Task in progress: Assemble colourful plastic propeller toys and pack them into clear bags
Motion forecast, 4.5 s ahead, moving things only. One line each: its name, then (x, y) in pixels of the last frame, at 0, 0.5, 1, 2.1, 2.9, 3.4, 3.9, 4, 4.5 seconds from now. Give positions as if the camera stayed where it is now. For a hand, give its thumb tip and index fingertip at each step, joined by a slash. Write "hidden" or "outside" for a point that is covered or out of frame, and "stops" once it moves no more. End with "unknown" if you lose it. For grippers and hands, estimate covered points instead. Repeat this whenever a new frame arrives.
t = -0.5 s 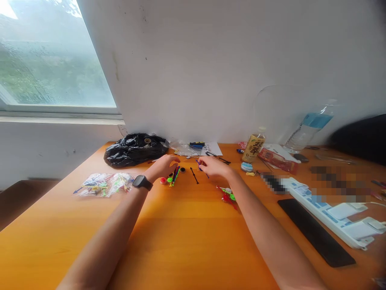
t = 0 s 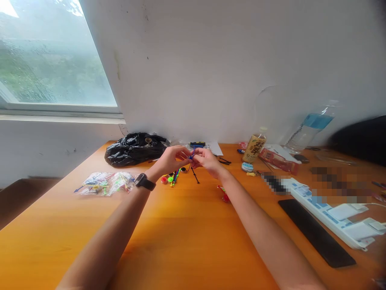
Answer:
blue plastic stick: (191, 161) (198, 169) (201, 174) stops
blue plastic disc: (191, 157) (188, 168) (185, 178) hidden hidden hidden hidden hidden hidden
red plastic stick: (226, 198) (226, 198) (229, 201) (200, 162) (196, 171) (197, 176) stops
red plastic disc: (226, 197) (226, 197) (227, 197) (199, 158) (187, 172) (180, 180) hidden hidden hidden
white plastic stick: (227, 190) (227, 190) (227, 190) (227, 190) (228, 190) (229, 189) (223, 175) (220, 171) (207, 167)
white plastic disc: (228, 191) (228, 191) (228, 191) (228, 191) (229, 190) (229, 189) (222, 175) (220, 171) (206, 166)
left hand: (193, 161)/(192, 158) (191, 177)/(190, 175) (185, 182)/(186, 178) (200, 164)/(201, 158) (190, 179)/(190, 177) (179, 184)/(182, 182) (183, 182)/(185, 176) (183, 181)/(185, 176) (187, 179)/(188, 170)
right hand: (190, 157)/(190, 155) (197, 170)/(198, 171) (225, 197)/(227, 190) (196, 156)/(199, 159) (195, 171)/(197, 172) (231, 192)/(230, 184) (223, 179)/(223, 177) (220, 174)/(220, 172) (206, 168)/(207, 166)

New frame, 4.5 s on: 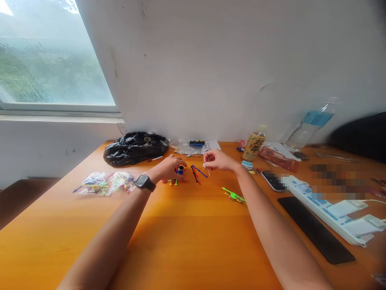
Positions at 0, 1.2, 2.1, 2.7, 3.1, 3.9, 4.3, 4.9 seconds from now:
white plastic stick: (206, 165) (197, 172) stops
white plastic disc: (206, 164) hidden hidden hidden hidden hidden hidden (187, 168)
green plastic stick: (234, 195) (234, 195) (213, 166) (196, 154) (194, 158) (199, 174) stops
green plastic disc: (233, 195) (233, 195) (211, 164) (195, 155) (193, 158) (191, 177) (186, 172) (185, 173)
yellow plastic stick: (236, 198) (236, 198) (236, 198) (236, 198) (236, 198) (236, 198) (243, 204) (227, 186)
yellow plastic disc: hidden hidden (239, 197) (239, 197) (239, 197) (239, 197) (245, 203) (225, 184)
left hand: (186, 178)/(187, 169) (191, 171)/(190, 172) (196, 161)/(198, 155) (196, 158)/(196, 156) (190, 165)/(192, 163) (190, 179)/(191, 176) (189, 174)/(190, 176) unknown
right hand: (206, 166)/(207, 164) (220, 186)/(222, 180) (203, 157)/(206, 161) (192, 156)/(192, 153) (192, 163)/(191, 160) (218, 184)/(221, 179) (233, 199)/(234, 192) (230, 171)/(232, 171)

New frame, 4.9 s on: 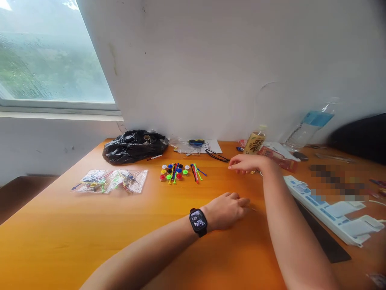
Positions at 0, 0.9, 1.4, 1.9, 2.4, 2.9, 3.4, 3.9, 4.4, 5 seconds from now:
yellow plastic stick: (227, 185) (200, 154) (198, 169) hidden hidden hidden hidden hidden hidden hidden
yellow plastic disc: (225, 183) (197, 155) (195, 181) (189, 179) (183, 177) stops
right hand: (229, 170)/(231, 170) (196, 158)/(195, 156) (197, 170)/(200, 170) (191, 174)/(195, 171) (189, 175)/(189, 171) (191, 173)/(189, 169) (188, 172)/(185, 169) (184, 176)/(187, 168) (185, 171)/(187, 165) (190, 167)/(190, 161)

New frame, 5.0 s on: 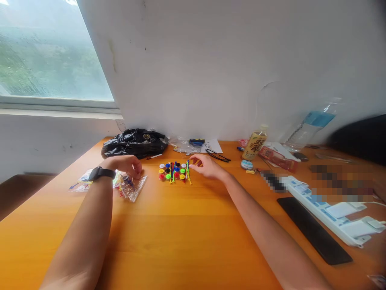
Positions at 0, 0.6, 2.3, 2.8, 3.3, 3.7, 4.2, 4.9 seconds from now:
clear plastic bag: (130, 185) (137, 175) (221, 167) (220, 152) (192, 145) (180, 145) stops
yellow plastic stick: hidden hidden hidden hidden hidden hidden (201, 175) (206, 167)
blue stick-and-disc toy: hidden (143, 175) hidden hidden (221, 184) stops
left hand: (136, 179)/(138, 176) (147, 170)/(152, 167) (204, 175)/(198, 180) (193, 166)/(191, 168) (172, 153)/(170, 155) (168, 150)/(166, 155) (190, 167)/(191, 166) (193, 186)/(192, 166)

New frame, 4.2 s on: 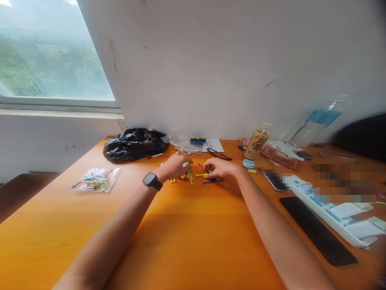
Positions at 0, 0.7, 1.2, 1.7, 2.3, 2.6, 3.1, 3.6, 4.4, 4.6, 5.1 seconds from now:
yellow plastic stick: (202, 175) (208, 166) (207, 161) (207, 160) (206, 163) (204, 168) stops
yellow plastic disc: hidden hidden hidden (203, 159) (200, 157) (198, 161) (197, 166) stops
red plastic stick: hidden hidden hidden hidden hidden hidden hidden (215, 168) (201, 153) (198, 152) (201, 153)
red plastic disc: hidden (216, 173) (216, 173) hidden hidden hidden hidden hidden (199, 154) stops
left hand: (191, 167)/(193, 165) (194, 186)/(194, 165) (197, 179)/(196, 166) (202, 163)/(204, 157) (198, 167)/(199, 165) (197, 170)/(195, 171) (194, 180)/(193, 167) (195, 179)/(195, 164) (203, 159)/(202, 153) (201, 157)/(201, 154) (200, 160)/(202, 158)
right hand: (207, 179)/(205, 175) (211, 168)/(211, 169) (207, 167)/(208, 166) (204, 161)/(204, 159) (199, 162)/(201, 164) (203, 166)/(204, 163) (215, 175)/(217, 172) (210, 165)/(211, 164) (194, 154)/(195, 153) (195, 152)/(196, 153) (197, 157)/(199, 153)

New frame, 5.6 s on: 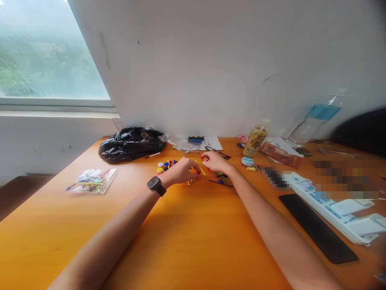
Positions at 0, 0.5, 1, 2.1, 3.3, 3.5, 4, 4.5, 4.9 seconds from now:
green plastic stick: (225, 177) (226, 178) (217, 163) (199, 155) (198, 159) (197, 162) (204, 169) (206, 168) (208, 167)
green plastic disc: (222, 174) (224, 174) (217, 163) (198, 156) (196, 159) (194, 163) (195, 179) (193, 173) (193, 172)
left hand: (199, 175)/(199, 174) (195, 171)/(194, 170) (193, 181)/(190, 179) (199, 159)/(200, 152) (196, 163)/(199, 160) (195, 168)/(193, 165) (195, 181)/(198, 180) (197, 177)/(198, 173) (195, 176)/(198, 171)
right hand: (203, 163)/(200, 160) (218, 174)/(222, 171) (221, 163)/(217, 163) (198, 155)/(200, 152) (196, 160)/(197, 160) (195, 161)/(197, 162) (201, 167)/(202, 163) (204, 167)/(202, 165) (214, 164)/(212, 162)

